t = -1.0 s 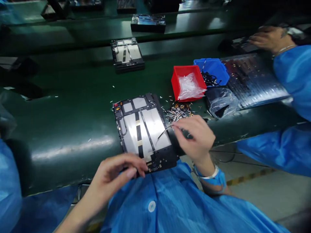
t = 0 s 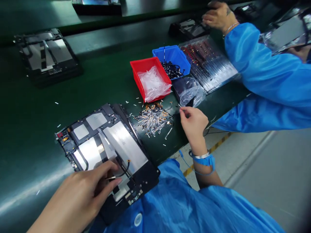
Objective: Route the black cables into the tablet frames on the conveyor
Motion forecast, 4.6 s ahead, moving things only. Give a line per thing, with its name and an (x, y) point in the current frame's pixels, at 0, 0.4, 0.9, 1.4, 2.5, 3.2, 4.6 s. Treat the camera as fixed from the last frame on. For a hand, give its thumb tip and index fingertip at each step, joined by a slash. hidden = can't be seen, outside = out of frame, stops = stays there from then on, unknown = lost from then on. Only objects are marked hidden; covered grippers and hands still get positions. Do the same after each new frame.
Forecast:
thin black cable: (124, 172) (119, 176) (121, 175) (125, 170) (116, 169) (65, 197) (88, 169)
left hand: (122, 182)/(119, 172) (102, 183)/(106, 183) (105, 190)/(112, 179) (112, 186)/(125, 170) (104, 189)/(117, 172) (61, 208)/(70, 201) (74, 199)/(79, 185)
right hand: (180, 111)/(178, 110) (176, 109)/(176, 109) (124, 163)/(123, 164) (128, 163)/(123, 166) (127, 177)/(110, 184) (51, 204)/(61, 199) (84, 160)/(87, 161)

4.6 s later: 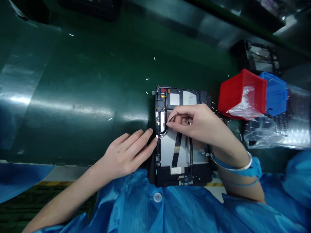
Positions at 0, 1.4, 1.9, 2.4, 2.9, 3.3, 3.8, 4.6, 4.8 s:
black tablet frame with silver panels: (182, 136) (182, 136) (182, 136) (182, 136) (182, 136) (182, 136) (185, 139) (214, 40) outside
thin black cable: (164, 133) (165, 131) (166, 129) (167, 128) (167, 126) (167, 130) (167, 130) (167, 130) hidden
left hand: (144, 147)/(155, 140) (159, 154)/(164, 136) (159, 154)/(165, 136) (157, 153)/(164, 138) (163, 154)/(167, 135) (165, 137)/(176, 120) (170, 173)/(166, 143) unknown
right hand: (168, 123)/(169, 126) (172, 125)/(171, 128) (171, 116)/(172, 119) (172, 115)/(170, 119) (176, 113)/(174, 112) (215, 135)/(212, 137) (204, 146)/(202, 131) (245, 152)/(238, 149) (236, 154)/(229, 152)

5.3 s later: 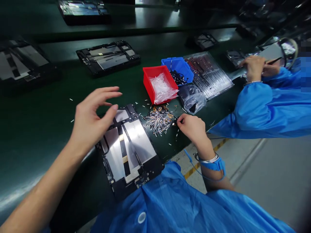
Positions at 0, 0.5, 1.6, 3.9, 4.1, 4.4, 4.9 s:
black tablet frame with silver panels: (109, 57) (109, 57) (109, 57) (100, 69) (97, 98) (127, 156) (125, 154)
thin black cable: (174, 123) (163, 125) (131, 109) (156, 97) (171, 100) (129, 144) (88, 171)
left hand: (121, 104)/(125, 95) (159, 131)/(163, 134) (134, 110)/(139, 109) (78, 69)/(78, 73) (81, 130)/(82, 129) (118, 213)/(120, 181) (94, 195)/(87, 180)
right hand: (180, 122)/(178, 123) (164, 117)/(166, 118) (133, 108)/(130, 110) (156, 94)/(156, 97) (162, 94)/(166, 93) (127, 135)/(125, 125) (91, 157)/(82, 154)

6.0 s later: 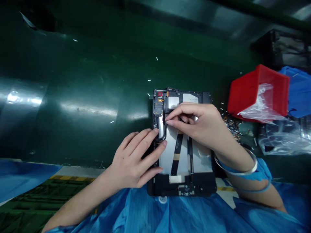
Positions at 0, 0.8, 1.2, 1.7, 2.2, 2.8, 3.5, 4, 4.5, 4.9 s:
black tablet frame with silver panels: (183, 142) (183, 142) (183, 142) (183, 142) (188, 144) (196, 132) (200, 90) (203, 37) outside outside
left hand: (161, 167)/(165, 145) (161, 165)/(165, 143) (162, 167)/(165, 143) (163, 147)/(169, 122) (170, 199)/(158, 151) (171, 171)/(154, 127) (162, 130)/(150, 95) unknown
right hand: (167, 120)/(166, 122) (168, 119)/(165, 124) (167, 119)/(165, 123) (225, 140)/(223, 130) (211, 152)/(210, 133) (186, 133)/(170, 120) (264, 127)/(269, 114) (249, 152)/(244, 151) (228, 152)/(226, 153) (251, 155)/(246, 154)

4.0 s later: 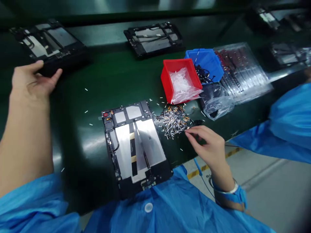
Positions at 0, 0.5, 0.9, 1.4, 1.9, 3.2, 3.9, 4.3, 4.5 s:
thin black cable: hidden hidden (192, 127) (192, 131) (189, 135) (165, 108) (156, 109) (154, 102) (153, 104)
right hand: (187, 132)/(184, 133) (181, 137)/(181, 138) (198, 130)/(196, 131) (195, 134)/(194, 134) (195, 138)/(192, 141) (168, 112)/(164, 112) (195, 80)/(184, 81) (156, 104)/(149, 103) (155, 103)/(151, 104)

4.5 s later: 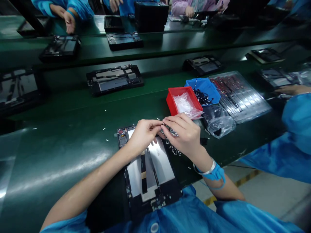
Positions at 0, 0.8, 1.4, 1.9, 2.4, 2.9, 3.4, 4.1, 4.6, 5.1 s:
black tablet frame with silver panels: (115, 78) (115, 78) (101, 79) (120, 73) (127, 100) (137, 139) (153, 164) stops
thin black cable: (162, 124) (165, 122) (182, 119) (184, 117) (183, 119) (190, 120) (132, 177) (131, 167) (132, 163) (132, 161)
left hand: (160, 128)/(170, 127) (163, 128)/(167, 128) (82, 82)/(69, 80) (81, 73)/(101, 77) unknown
right hand: (165, 125)/(161, 125) (188, 111)/(182, 104) (185, 115)/(180, 112) (188, 114)/(186, 115) (186, 114)/(183, 116) (196, 112)/(199, 112) (127, 169)/(128, 162) (128, 155)/(130, 155) (128, 151)/(132, 152) (129, 149)/(131, 150)

